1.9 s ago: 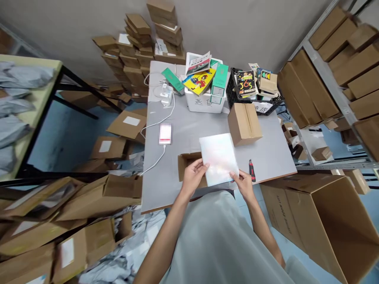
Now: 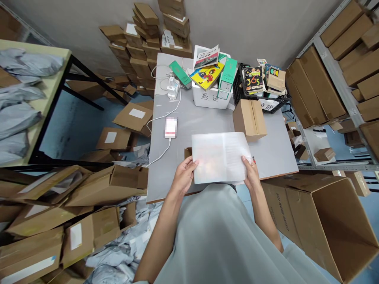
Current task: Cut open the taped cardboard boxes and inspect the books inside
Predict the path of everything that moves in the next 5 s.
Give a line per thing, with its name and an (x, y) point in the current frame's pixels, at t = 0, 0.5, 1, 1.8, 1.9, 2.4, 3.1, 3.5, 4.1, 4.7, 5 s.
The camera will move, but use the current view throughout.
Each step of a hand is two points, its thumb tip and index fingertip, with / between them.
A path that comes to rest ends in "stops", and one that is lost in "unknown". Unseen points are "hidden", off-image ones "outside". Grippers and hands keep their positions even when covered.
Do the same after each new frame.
turquoise children's storybook: (209, 159) (217, 156) (212, 161) (221, 162) (223, 160) (216, 162) (222, 158) (220, 160) (216, 163) (218, 161) (224, 162)
white translucent wrapping sheet: (221, 158) (215, 153) (211, 160) (203, 155) (198, 156) (214, 160) (222, 158) (217, 159) (222, 151) (210, 164) (214, 165)
left hand: (199, 160)/(200, 156) (207, 161)/(207, 157) (202, 160)/(204, 157) (205, 163)/(203, 160) (196, 160)/(194, 158) (212, 170)/(212, 164) (208, 161)/(206, 155) (210, 163)/(207, 157) (212, 164)/(207, 162) (206, 165)/(201, 157) (208, 165)/(201, 156)
right hand: (243, 156)/(238, 155) (205, 174)/(206, 157) (227, 163)/(224, 154) (230, 164)/(225, 161) (235, 163)/(230, 160) (229, 161)/(227, 160) (231, 161)/(230, 157) (234, 159)/(231, 160) (227, 167)/(224, 162) (229, 163)/(231, 153) (227, 164)/(225, 162)

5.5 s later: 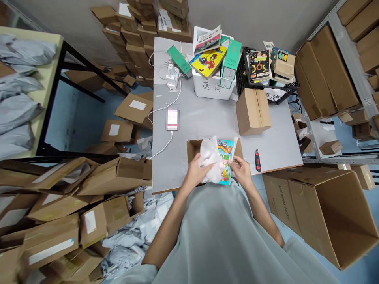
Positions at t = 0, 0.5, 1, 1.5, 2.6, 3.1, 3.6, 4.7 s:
turquoise children's storybook: (223, 160) (243, 152) (236, 157) (223, 157) (242, 161) (253, 150) (248, 159) (260, 156)
white translucent wrapping sheet: (211, 160) (207, 148) (214, 151) (204, 152) stops
left hand: (216, 164)/(210, 156) (197, 156)/(204, 148) (216, 145)/(220, 144) (212, 160)/(209, 157) (234, 159)/(229, 159) (244, 151)/(240, 152) (254, 154)/(248, 154) (251, 155)/(245, 155)
right hand: (227, 161)/(226, 159) (252, 153)/(251, 151) (248, 157)/(246, 155) (234, 159)/(234, 155) (255, 157)/(251, 156) (267, 152)/(256, 149) (261, 160)/(250, 158) (265, 151)/(259, 155)

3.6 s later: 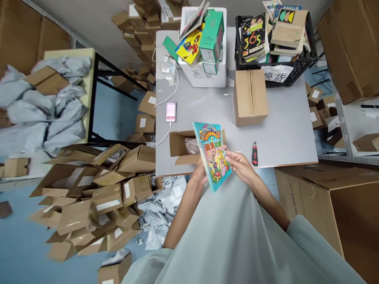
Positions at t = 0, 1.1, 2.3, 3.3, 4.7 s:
turquoise children's storybook: (213, 155) (231, 152) (214, 156) (216, 160) (218, 147)
left hand: (218, 150)/(221, 149) (210, 152)/(212, 151) (193, 158)/(197, 153) (194, 162)/(199, 157) (228, 164)/(224, 153)
right hand: (223, 158)/(219, 154) (242, 147)/(234, 150) (235, 159)/(230, 155) (234, 163)/(230, 156) (226, 165)/(227, 148)

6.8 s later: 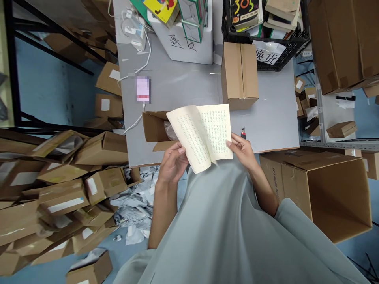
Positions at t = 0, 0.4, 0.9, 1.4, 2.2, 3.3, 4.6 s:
turquoise children's storybook: (201, 136) (201, 136) (201, 135) (211, 135) (214, 139) (220, 132) (150, 61)
left hand: (185, 147)/(188, 147) (185, 147)/(187, 147) (186, 147)/(188, 147) (191, 147)/(189, 133) (196, 141)/(198, 143) (206, 141)/(208, 136) (119, 70)/(136, 75)
right hand: (226, 141)/(219, 128) (225, 142)/(219, 129) (226, 142)/(219, 129) (228, 139)/(218, 131) (235, 134)/(226, 146) (229, 132)/(225, 127) (110, 38)/(134, 58)

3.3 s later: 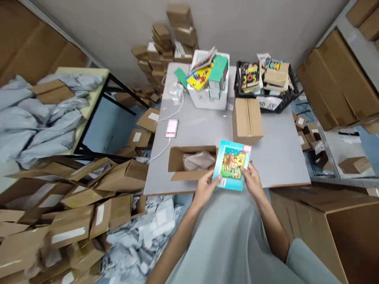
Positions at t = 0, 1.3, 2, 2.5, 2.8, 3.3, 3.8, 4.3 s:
turquoise children's storybook: (232, 166) (183, 112) (188, 58) (194, 60) (194, 58) (200, 61) stops
white translucent wrapping sheet: (198, 161) (198, 161) (198, 161) (198, 161) (198, 161) (198, 161) (198, 161) (201, 170)
small open cardboard box: (194, 162) (194, 162) (194, 162) (194, 162) (194, 162) (194, 162) (199, 164) (201, 171)
left hand: (221, 175)/(222, 170) (168, 124)/(175, 124) (182, 74)/(184, 72) (186, 77)/(188, 75) (177, 93)/(182, 92) (160, 138)/(168, 142) (176, 164)/(182, 171) (183, 179)/(185, 178)
right hand: (240, 167)/(236, 161) (172, 111)/(180, 118) (188, 59)/(190, 65) (195, 59)/(194, 64) (196, 61)/(198, 61) (214, 129)/(219, 133) (222, 160)/(218, 166) (221, 169)/(222, 168)

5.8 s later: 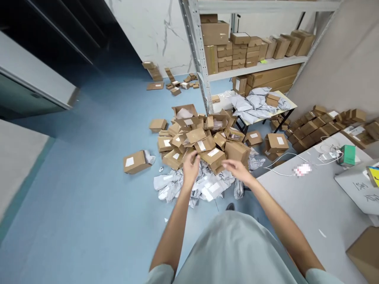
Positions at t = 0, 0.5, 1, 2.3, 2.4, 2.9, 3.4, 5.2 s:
left hand: (199, 156)/(198, 151) (268, 206)/(261, 205) (315, 270)/(301, 254) unknown
right hand: (222, 165)/(220, 164) (284, 220)/(277, 220) outside unknown

